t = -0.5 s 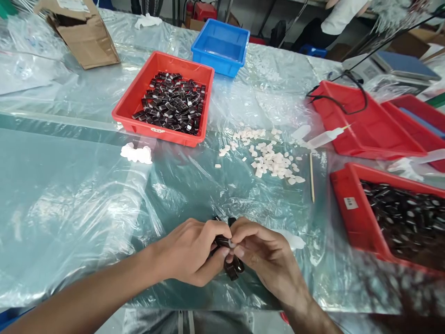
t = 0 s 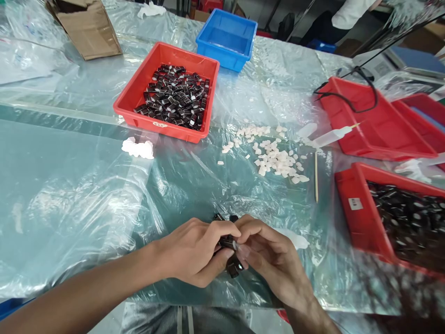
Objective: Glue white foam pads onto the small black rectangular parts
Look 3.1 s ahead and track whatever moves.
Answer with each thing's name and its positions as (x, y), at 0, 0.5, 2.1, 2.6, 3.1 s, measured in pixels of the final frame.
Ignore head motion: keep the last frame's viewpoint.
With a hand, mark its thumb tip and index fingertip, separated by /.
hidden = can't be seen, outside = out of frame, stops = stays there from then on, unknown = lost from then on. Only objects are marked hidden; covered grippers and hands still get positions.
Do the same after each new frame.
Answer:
small black rectangular part: (228, 242) (228, 241) (221, 245) (212, 170) (203, 85)
left hand: (228, 246)/(234, 247) (230, 244)/(242, 231) unknown
right hand: (237, 244)/(238, 248) (241, 241)/(236, 243) (232, 263)/(228, 239) unknown

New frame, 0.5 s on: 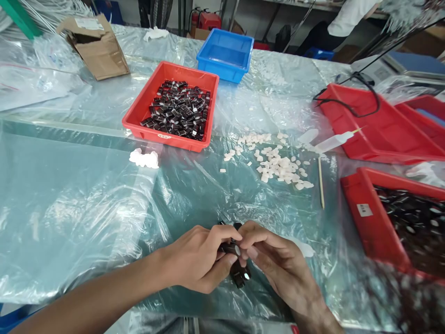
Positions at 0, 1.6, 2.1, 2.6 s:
small black rectangular part: (231, 248) (225, 253) (214, 179) (203, 103)
right hand: (244, 249)/(239, 250) (235, 270)/(232, 247) unknown

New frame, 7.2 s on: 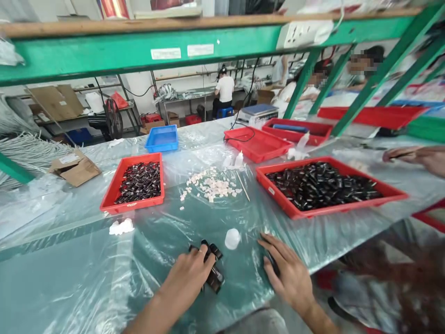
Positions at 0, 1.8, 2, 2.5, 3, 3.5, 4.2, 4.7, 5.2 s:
translucent glue bottle: (232, 238) (232, 238) (232, 238) (230, 241) (200, 215) (204, 224) (208, 227) (210, 226) (210, 213)
small black rectangular part: hidden (175, 238) (173, 234) (185, 227) (175, 227) (180, 228) (184, 230) (184, 234) (179, 228)
left hand: (197, 269)/(213, 256) (183, 243)/(186, 229) (172, 232)/(181, 231) (189, 227)/(191, 230) (176, 227)/(181, 223) (181, 229)/(185, 224) (182, 231)/(187, 227) (186, 235)/(188, 229) (177, 230)/(183, 224)
right hand: (267, 258)/(257, 243) (253, 236)/(241, 220) (260, 227)/(249, 225) (231, 247)/(231, 237) (199, 219)/(198, 211) (202, 230)/(196, 216) (206, 231)/(197, 218) (206, 230)/(199, 216) (206, 208)/(205, 209)

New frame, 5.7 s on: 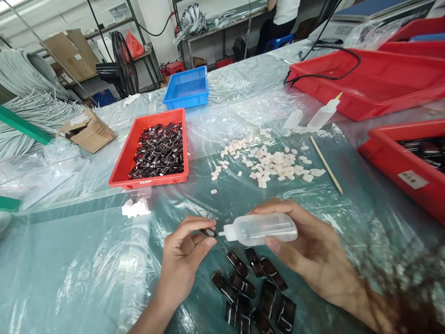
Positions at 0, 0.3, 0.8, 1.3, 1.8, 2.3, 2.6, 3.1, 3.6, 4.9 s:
translucent glue bottle: (262, 229) (264, 239) (262, 252) (266, 230) (269, 210) (248, 204) stops
small black rectangular part: (208, 232) (205, 236) (210, 239) (211, 241) (212, 243) (209, 230) (228, 252) (228, 254) (228, 252) (249, 294)
left hand: (215, 238)/(213, 228) (209, 236)/(211, 231) (211, 239)/(215, 236) (211, 240)/(217, 237) (215, 241)/(218, 238) (214, 233)/(214, 229) (227, 256)/(236, 252) (227, 259)/(236, 254) (231, 259)/(235, 249) (255, 289)/(258, 293)
right hand: (256, 234)/(254, 221) (258, 246)/(255, 225) (258, 261)/(249, 234) unknown

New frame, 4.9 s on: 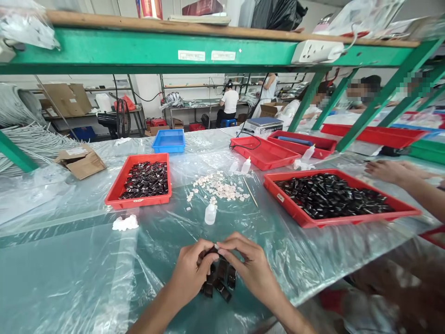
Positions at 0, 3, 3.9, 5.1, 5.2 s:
small black rectangular part: (211, 250) (195, 243) (201, 252) (203, 256) (203, 258)
white foam pad: (216, 247) (199, 242) (204, 249) hidden hidden
left hand: (214, 252)/(216, 258) (196, 241)/(192, 245) (202, 253)/(196, 255) (206, 260)/(205, 260) (207, 262)/(207, 260)
right hand: (221, 249)/(212, 247) (208, 236)/(209, 242) (207, 248)/(208, 248) (211, 253)/(212, 256) (209, 254)/(211, 258)

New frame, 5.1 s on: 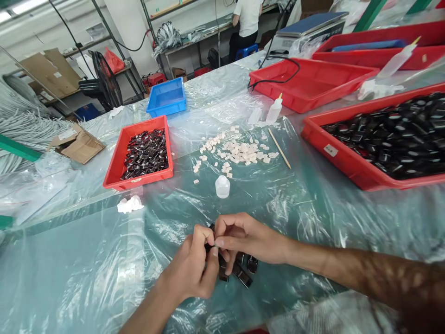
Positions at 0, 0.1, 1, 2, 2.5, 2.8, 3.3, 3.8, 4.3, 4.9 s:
translucent glue bottle: (222, 186) (222, 186) (222, 186) (222, 186) (225, 189) (224, 198) (224, 190) (224, 190) (222, 191) (225, 207)
small black rectangular part: hidden hidden hidden hidden (213, 223) (209, 221) (206, 222) (204, 222) (204, 217) (193, 211)
left hand: (215, 248)/(213, 249) (217, 251)/(215, 251) (147, 146)/(132, 135) (208, 235)/(225, 229) (209, 227)/(212, 225) (205, 224)/(211, 219) (208, 224)/(211, 225) (203, 225)/(207, 220) (201, 219)/(209, 214) (192, 216)/(198, 210)
right hand: (217, 250)/(221, 246) (215, 249)/(221, 248) (244, 170)/(245, 174) (239, 177)/(233, 179) (227, 195)/(222, 184) (227, 203)/(222, 193) (222, 232)/(206, 226) (224, 222)/(216, 217) (226, 198)/(220, 188) (233, 213)/(219, 202)

